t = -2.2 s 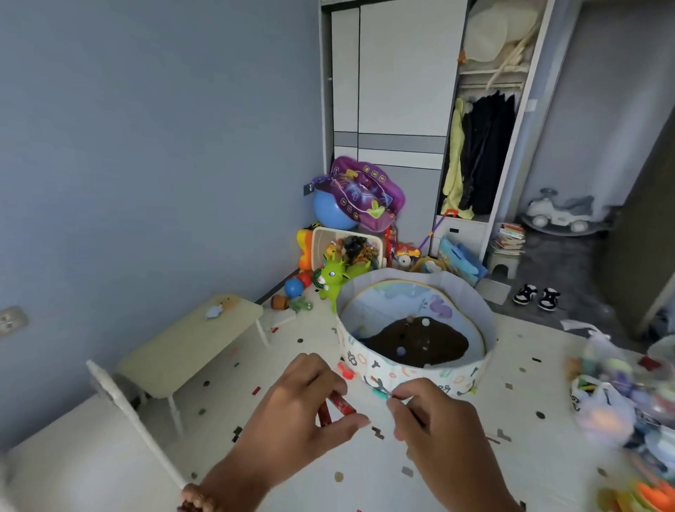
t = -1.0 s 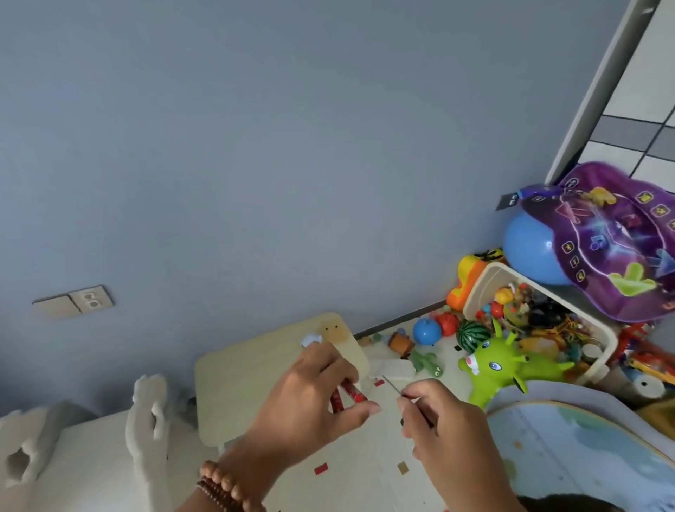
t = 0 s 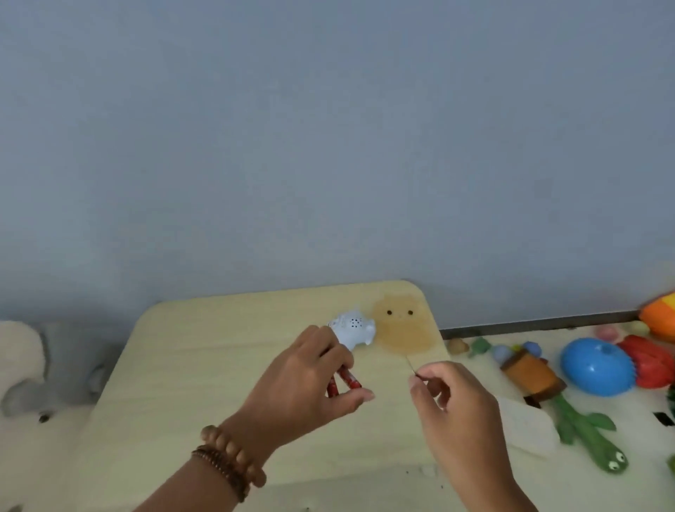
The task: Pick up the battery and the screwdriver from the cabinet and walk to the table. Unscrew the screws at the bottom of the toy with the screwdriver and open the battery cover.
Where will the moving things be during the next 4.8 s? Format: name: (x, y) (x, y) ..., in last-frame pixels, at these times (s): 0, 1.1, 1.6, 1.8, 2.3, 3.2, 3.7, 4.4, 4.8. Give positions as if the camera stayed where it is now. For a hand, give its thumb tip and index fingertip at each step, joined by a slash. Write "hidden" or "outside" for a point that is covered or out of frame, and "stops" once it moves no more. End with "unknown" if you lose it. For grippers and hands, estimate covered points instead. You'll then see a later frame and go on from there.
bunch of red and blue batteries: (342, 381) (336, 390) (333, 390) (332, 395) (331, 402) (335, 410) (336, 411) (336, 411) hidden
small black screwdriver: (419, 377) (388, 380) (388, 380) (389, 383) (390, 390) (390, 392) (393, 393) (413, 401) (416, 417)
white plastic toy: (352, 329) (352, 329) (352, 329) (352, 329) (352, 329) (352, 329) (358, 330) (371, 380) (383, 410)
white battery cover: hidden hidden hidden hidden hidden hidden hidden (369, 384) (381, 410)
left hand: (369, 393)/(346, 371) (356, 404)/(345, 382) (350, 411)/(349, 382) (348, 410)/(348, 389) (342, 418)/(344, 389) (340, 415)/(341, 377) (357, 354)/(362, 313) (375, 358)/(370, 360) (392, 379)/(367, 395)
right hand: (409, 385)/(413, 384) (389, 382)/(389, 384) (386, 386)/(390, 389) (386, 385)/(392, 391) (386, 387)/(392, 392) (384, 387)/(390, 391) (386, 386)/(391, 385) (407, 394)/(411, 398) (405, 438)/(396, 390)

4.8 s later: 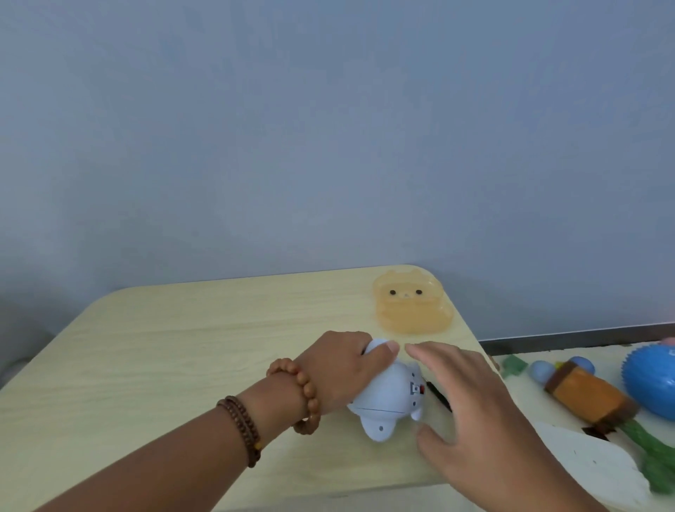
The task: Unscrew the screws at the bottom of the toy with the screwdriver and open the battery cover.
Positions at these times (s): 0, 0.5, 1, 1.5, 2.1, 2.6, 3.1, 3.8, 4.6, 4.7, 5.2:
small black screwdriver: (435, 392) (435, 392) (442, 389) (443, 359) (433, 369) (416, 371) (412, 373) (414, 376) (428, 354) stops
left hand: (396, 341)/(361, 368) (400, 425)/(398, 354) (391, 422)/(387, 350) (396, 415)/(390, 346) (395, 418)/(392, 347) (396, 419)/(395, 349) (394, 419)/(393, 350) (392, 419)/(391, 351) (392, 417)/(390, 345) stops
right hand: (419, 428)/(402, 353) (385, 415)/(381, 360) (438, 398)/(442, 402) (458, 353)/(443, 359) (443, 361)/(432, 371) (400, 353)/(442, 357) (396, 357)/(429, 353) (393, 357)/(446, 364) (416, 359)/(428, 354) (417, 356)/(427, 356) (419, 350)/(418, 352)

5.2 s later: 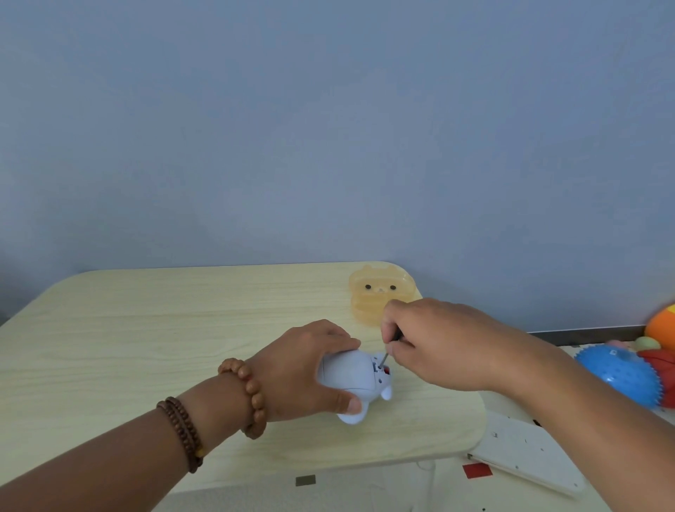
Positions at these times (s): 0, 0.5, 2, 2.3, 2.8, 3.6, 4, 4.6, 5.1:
white plastic toy: (352, 379) (351, 380) (357, 378) (356, 379) (355, 380) (365, 387) (366, 389) (372, 382) (376, 375)
white battery cover: (347, 372) (345, 372) (349, 370) (349, 372) (355, 363) hidden hidden hidden (381, 358)
left hand: (363, 398)/(364, 334) (363, 400)/(364, 335) (367, 398)/(368, 333) (365, 402)/(366, 334) (375, 374)/(368, 338) (393, 353)/(369, 352) (394, 358)/(369, 350) (396, 356)/(373, 347) (395, 362)/(377, 346)
right hand: (391, 338)/(389, 340) (374, 353)/(392, 344) (420, 357)/(424, 357) (416, 351)/(416, 328) (356, 412)/(356, 357) (370, 409)/(370, 375) (365, 413)/(367, 368) (376, 400)/(370, 373) (387, 401)/(372, 368)

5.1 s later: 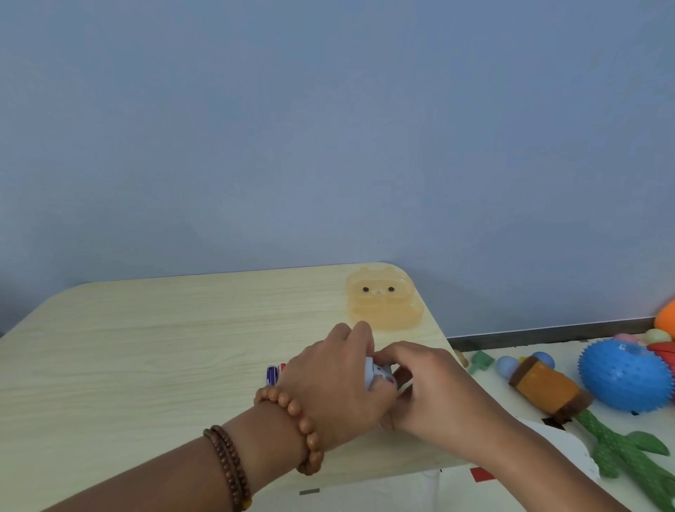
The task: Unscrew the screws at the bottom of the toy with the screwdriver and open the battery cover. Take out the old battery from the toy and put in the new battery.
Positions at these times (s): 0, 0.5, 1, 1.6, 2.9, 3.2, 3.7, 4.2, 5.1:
white plastic toy: (372, 382) (362, 396) (351, 386) (351, 386) (355, 406) (357, 397) (343, 391) stops
white battery cover: (368, 372) (356, 363) (236, 355) (231, 363) (217, 374) stops
orange battery: hidden hidden (351, 368) (351, 369) hidden (356, 371) (355, 322) (354, 287) (356, 312)
left hand: (390, 370)/(371, 353) (385, 387)/(372, 339) (264, 341)/(225, 345) (258, 358)/(220, 364) (375, 354)/(363, 349) (368, 372)/(363, 357) (354, 303)/(353, 302) (365, 302)/(367, 281) (360, 301)/(355, 279)
right hand: (384, 410)/(368, 375) (366, 425)/(372, 373) (366, 425)/(364, 370) (369, 428)/(364, 369) (360, 428)/(366, 383) (356, 429)/(353, 371) (355, 430)/(357, 371) stops

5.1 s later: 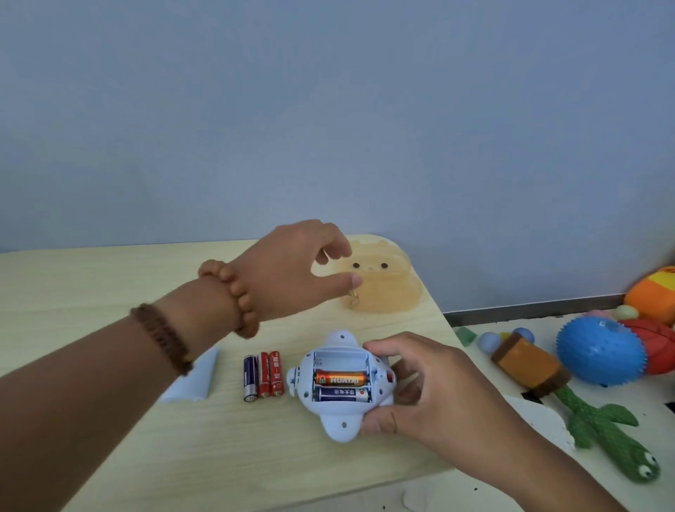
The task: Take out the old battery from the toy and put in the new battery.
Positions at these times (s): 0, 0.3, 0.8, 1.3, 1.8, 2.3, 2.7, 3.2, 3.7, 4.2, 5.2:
white plastic toy: (341, 383) (342, 385) (331, 392) (331, 394) (333, 392) (338, 397) (336, 390) (339, 389) (336, 386) (336, 387) (351, 383)
orange battery: (341, 378) (342, 381) hidden hidden hidden (323, 392) (346, 346) (370, 282) (366, 294) (374, 295) (374, 295)
left hand: (361, 281)/(353, 253) (324, 439)/(342, 336) (319, 435)/(329, 349) (318, 437)/(330, 352) (320, 434)/(329, 348) (324, 434)/(334, 366) (321, 430)/(325, 345) (324, 430)/(328, 341) (320, 423)/(325, 337) (315, 418)/(329, 336) (363, 372)/(336, 334)
right hand: (357, 433)/(357, 359) (361, 432)/(357, 361) (316, 380)/(328, 355) (306, 385)/(339, 377) (315, 378)/(316, 339) (313, 387)/(312, 382) (339, 325)/(333, 327) (362, 264)/(363, 264) (355, 279)/(359, 274) (354, 427)/(349, 355) (356, 420)/(345, 346)

